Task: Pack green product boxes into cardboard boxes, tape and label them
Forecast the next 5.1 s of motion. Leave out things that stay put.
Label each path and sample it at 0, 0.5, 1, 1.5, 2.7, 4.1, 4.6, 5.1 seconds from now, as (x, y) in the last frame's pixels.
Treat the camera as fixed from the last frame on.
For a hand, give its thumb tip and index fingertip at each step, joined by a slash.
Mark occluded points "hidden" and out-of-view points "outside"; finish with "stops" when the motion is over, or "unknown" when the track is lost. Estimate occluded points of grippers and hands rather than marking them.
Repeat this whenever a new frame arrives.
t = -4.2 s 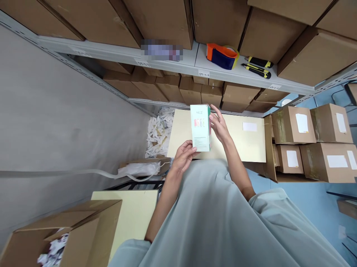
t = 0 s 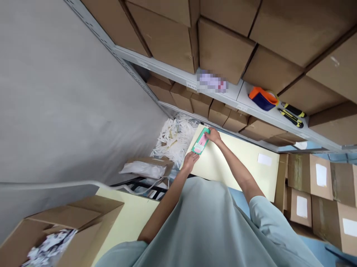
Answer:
small cardboard shipping box: hidden hidden hidden hidden outside (221, 174) (250, 169) (241, 167)
left hand: (196, 152)/(193, 152) (192, 152)/(190, 152) (175, 180)/(174, 178) outside outside (197, 185)/(194, 176) (228, 163)/(225, 160) (220, 162)/(223, 153)
right hand: (205, 133)/(207, 131) (203, 136)/(204, 132) (194, 173)/(192, 170) (127, 260)/(133, 245) outside (263, 180)/(265, 168) (277, 182)/(276, 176) (263, 182)/(261, 171)

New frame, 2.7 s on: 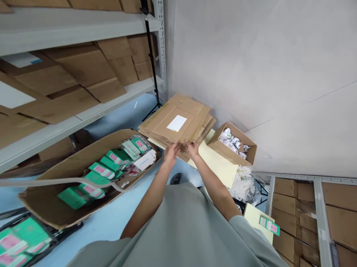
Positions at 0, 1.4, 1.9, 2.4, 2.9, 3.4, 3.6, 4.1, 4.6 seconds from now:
small cardboard shipping box: (182, 146) outside outside outside outside outside outside outside outside
left hand: (177, 140)/(175, 143) (291, 251)/(288, 244) outside (287, 266)/(286, 266) outside outside outside outside outside
right hand: (185, 138)/(189, 142) outside outside outside outside outside outside outside outside

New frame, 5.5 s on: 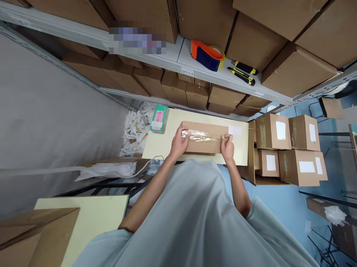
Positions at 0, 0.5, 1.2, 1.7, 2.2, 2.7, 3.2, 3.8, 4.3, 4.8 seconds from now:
small cardboard shipping box: (204, 138) (206, 131) (212, 134) (223, 146) (200, 138) (198, 137) (199, 137) (195, 132) stops
orange and blue tape dispenser: (208, 56) (208, 56) (208, 56) (208, 56) (208, 56) (208, 56) (208, 56) (208, 56) (202, 54) (200, 110)
left hand: (189, 133)/(188, 130) (192, 126)/(191, 123) (198, 129)/(198, 126) (209, 137)/(210, 134) (190, 133)/(188, 131) (190, 132)/(187, 126) (189, 131)/(185, 123) (189, 121)/(199, 115) (182, 91)/(192, 78) (189, 126)/(188, 122)
right hand: (223, 136)/(223, 138) (225, 131)/(226, 132) (230, 133)/(230, 135) (240, 144)/(241, 145) (217, 136)/(220, 137) (220, 137)/(222, 135) (218, 136)/(219, 134) (213, 110)/(213, 99) (203, 62)/(208, 54) (194, 117)/(197, 113)

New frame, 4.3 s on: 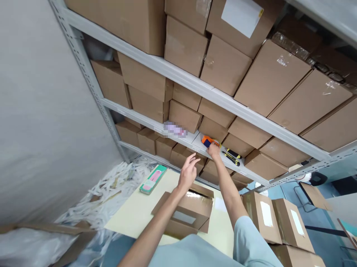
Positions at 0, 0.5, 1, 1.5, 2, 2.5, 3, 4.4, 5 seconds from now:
orange and blue tape dispenser: (209, 142) (200, 180) (197, 194) (192, 198) (194, 204) (206, 203) (206, 189) (195, 205) (199, 207)
left hand: (192, 165)/(201, 159) (188, 194)/(189, 191) (187, 204)/(187, 201) (184, 190)/(185, 189) (183, 200)/(184, 203) (171, 189)/(168, 192) (176, 190)/(173, 195) (172, 203)/(172, 201) (177, 201)/(175, 202)
right hand: (209, 147)/(212, 143) (195, 187)/(197, 183) (189, 200)/(188, 196) (185, 216)/(189, 209) (191, 222)/(193, 217) (205, 212)/(211, 212) (205, 194)/(210, 197) (192, 210)/(203, 214) (193, 214)/(203, 218)

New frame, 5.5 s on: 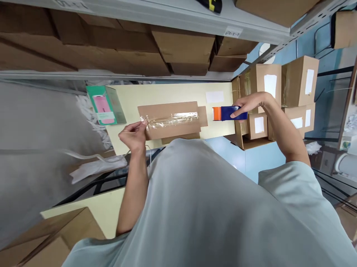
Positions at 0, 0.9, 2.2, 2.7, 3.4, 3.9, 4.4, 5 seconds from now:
small cardboard shipping box: (170, 122) (170, 122) (170, 122) (171, 114) (173, 118) (165, 104) (167, 113) (158, 102)
orange and blue tape dispenser: (184, 119) (206, 115) outside outside stops
left hand: (146, 122)/(142, 123) (146, 122)/(143, 124) (108, 53)/(98, 26) (143, 125)/(135, 119) (155, 119)/(150, 123) (138, 120)/(127, 110) (141, 134)/(143, 127) (120, 118)/(113, 107)

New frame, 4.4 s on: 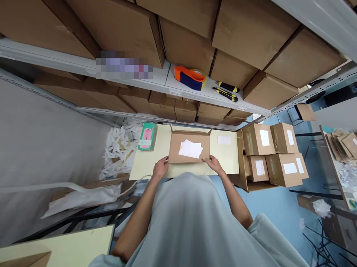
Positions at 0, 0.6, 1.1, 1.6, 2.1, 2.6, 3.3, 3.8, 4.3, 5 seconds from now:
small cardboard shipping box: (190, 147) (190, 138) (190, 140) (188, 145) (189, 156) (128, 216) outside outside outside outside
left hand: (169, 160)/(171, 155) (167, 144)/(162, 138) (168, 149)/(165, 141) (172, 152)/(172, 155) (172, 170)/(165, 157) (108, 264)/(79, 259) outside outside outside outside
right hand: (203, 156)/(205, 155) (211, 145)/(210, 143) (214, 150)/(216, 145) (214, 148)/(212, 145) (216, 158)/(214, 151) (150, 212)/(151, 195) outside outside outside outside

